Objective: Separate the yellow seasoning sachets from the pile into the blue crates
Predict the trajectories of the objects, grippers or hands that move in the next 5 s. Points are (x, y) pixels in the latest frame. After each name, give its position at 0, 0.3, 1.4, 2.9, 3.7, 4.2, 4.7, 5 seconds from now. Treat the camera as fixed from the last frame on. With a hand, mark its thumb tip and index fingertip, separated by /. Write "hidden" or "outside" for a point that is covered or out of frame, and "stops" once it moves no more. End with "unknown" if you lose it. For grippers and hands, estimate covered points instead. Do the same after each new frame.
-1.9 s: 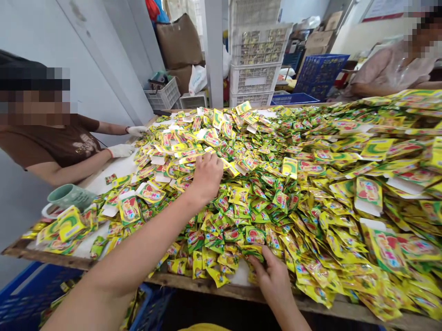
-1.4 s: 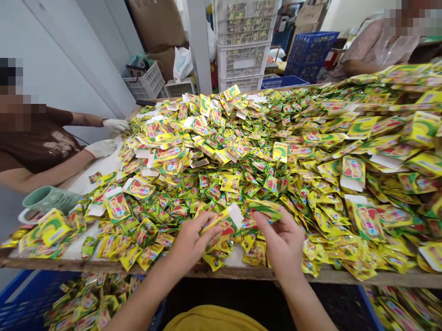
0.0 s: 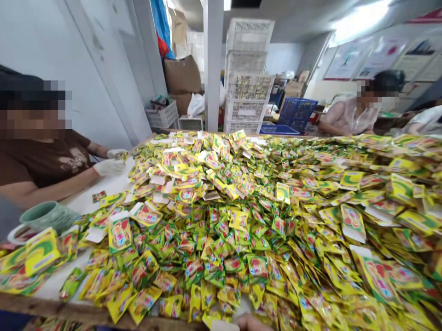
small yellow carton: hidden hidden hidden hidden (211, 281) (215, 280) outside outside
bunch of yellow sachets: hidden hidden hidden (246, 241) (243, 263) (227, 273) hidden hidden

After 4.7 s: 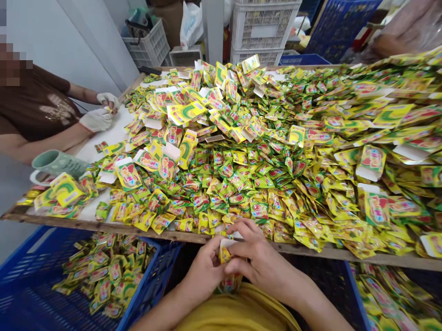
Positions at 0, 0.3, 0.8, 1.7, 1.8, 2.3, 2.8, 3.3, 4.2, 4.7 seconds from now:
small yellow carton: (229, 262) (231, 262) (233, 261) (227, 262) (224, 269) (220, 271) (222, 272) (222, 270) (223, 275) hidden
left hand: (242, 265)/(238, 247) (243, 273)/(237, 251) (245, 282)/(242, 252) (227, 267)/(235, 252) (218, 253)/(235, 254) (217, 254)/(220, 247) (220, 263)/(227, 260) (223, 272)/(227, 263) (223, 275)/(231, 266) (122, 243)/(119, 237)
right hand: (225, 263)/(228, 266) (229, 262)/(227, 252) (238, 263)/(235, 262) (239, 256)/(240, 252) (231, 254)/(236, 246) (224, 250)/(221, 248) (230, 263)/(228, 256) (230, 262)/(226, 258) (234, 267)/(226, 267) (257, 214)/(254, 212)

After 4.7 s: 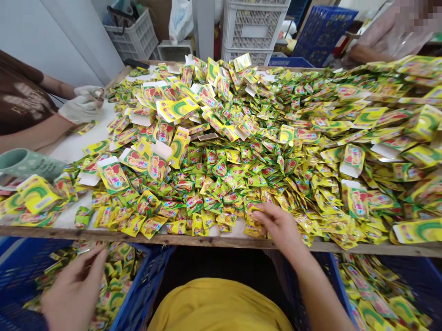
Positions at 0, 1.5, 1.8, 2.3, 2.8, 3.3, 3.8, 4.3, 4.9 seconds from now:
small yellow carton: (159, 161) (229, 226) (238, 273) (227, 309) (227, 311) (229, 325) (221, 324) (221, 308) (225, 312)
bunch of yellow sachets: (256, 215) (245, 215) (239, 240) (228, 269) hidden hidden hidden hidden hidden
left hand: (107, 251)/(103, 246) (222, 233)/(227, 208) (245, 270)/(240, 250) (242, 294)/(236, 276) (242, 307)/(237, 285) (233, 308)/(235, 292) (224, 300)/(216, 281) (218, 270)/(222, 267) (224, 297)/(224, 288)
right hand: (251, 214)/(248, 211) (244, 217)/(236, 219) (244, 240)/(243, 238) (233, 269)/(229, 269) (227, 303)/(230, 319) (225, 302)/(227, 280) (220, 297)/(219, 289) (226, 280)/(220, 278) (228, 303)/(228, 291)

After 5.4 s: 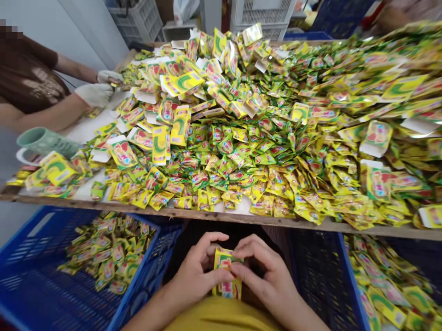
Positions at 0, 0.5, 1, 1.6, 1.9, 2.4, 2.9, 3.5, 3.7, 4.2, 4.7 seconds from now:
small yellow carton: (227, 274) (203, 254) hidden hidden hidden hidden hidden hidden hidden hidden hidden
small yellow carton: (160, 144) (160, 144) (160, 144) (160, 145) (165, 138) (159, 118) (218, 191) (228, 194) (229, 196) (227, 196) (225, 199)
bunch of yellow sachets: hidden hidden (275, 189) (240, 166) (266, 178) (256, 193) (252, 191) (262, 178) (236, 186) (233, 189) hidden
left hand: (234, 277)/(228, 242) (196, 241)/(195, 230) (127, 213)/(123, 204) (150, 154)/(174, 139) (163, 146)/(172, 125) (171, 127)/(163, 115) (221, 197)/(219, 188) (229, 199)/(231, 192) (228, 200)/(230, 194) (231, 203)/(233, 195) (233, 204)/(235, 193)
right hand: (234, 265)/(234, 263) (260, 223)/(257, 216) (270, 193)/(267, 191) (247, 166)/(234, 160) (263, 175)/(262, 169) (256, 198)/(248, 176) (253, 195)/(253, 183) (256, 184)/(254, 173) (242, 189)/(231, 181) (234, 189)/(230, 189) (231, 201)/(228, 206)

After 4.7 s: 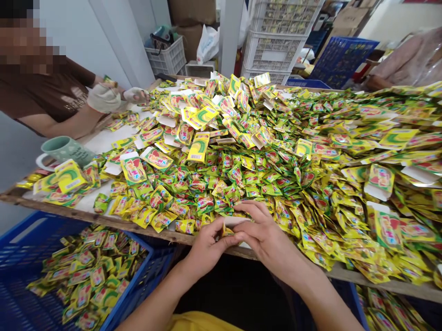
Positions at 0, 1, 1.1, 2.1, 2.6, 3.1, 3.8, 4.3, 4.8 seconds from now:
small yellow carton: (232, 229) (235, 224) (235, 227) (243, 230) hidden hidden hidden hidden hidden
small yellow carton: (199, 147) (199, 147) (199, 147) (199, 147) (199, 147) (199, 147) (192, 145) (201, 141) (194, 171)
bunch of yellow sachets: hidden hidden hidden hidden (280, 209) (265, 212) (243, 195) (246, 199) (241, 189)
left hand: (240, 235)/(242, 222) (234, 217)/(236, 213) (234, 215)/(235, 208) (238, 233)/(245, 223) unknown
right hand: (239, 232)/(235, 237) (244, 216)/(238, 206) (246, 214)/(238, 207) (254, 229)/(245, 222) (287, 211)/(275, 202) (261, 211)/(261, 211) (241, 197)/(238, 190) (247, 198)/(245, 197) (236, 189)/(240, 187)

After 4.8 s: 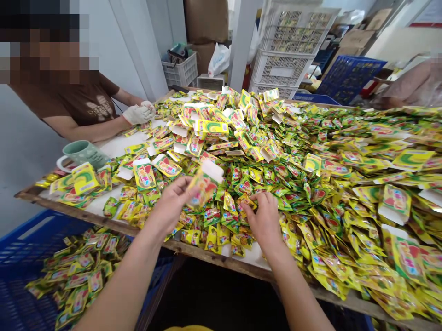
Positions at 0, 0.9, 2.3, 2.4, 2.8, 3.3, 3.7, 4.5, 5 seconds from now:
small yellow carton: (204, 184) (246, 233) (246, 242) (249, 251) (237, 243) (236, 246) (235, 244) (114, 282) hidden
bunch of yellow sachets: (248, 203) (268, 228) hidden hidden hidden hidden hidden hidden hidden
bunch of yellow-green sachets: hidden hidden hidden hidden hidden hidden hidden (309, 232) (292, 256)
left hand: (201, 188)/(201, 184) (242, 237)/(243, 235) (238, 240)/(249, 236) (244, 252)/(253, 248) (233, 236)/(236, 227) (234, 242)/(239, 239) (232, 247)/(242, 242) unknown
right hand: (243, 203)/(247, 201) (267, 230)/(264, 220) (259, 244)/(260, 230) (250, 255)/(251, 238) (249, 239)/(243, 232) (245, 247)/(240, 240) (248, 252)/(239, 242) (303, 225)/(302, 224) (290, 245)/(283, 240)

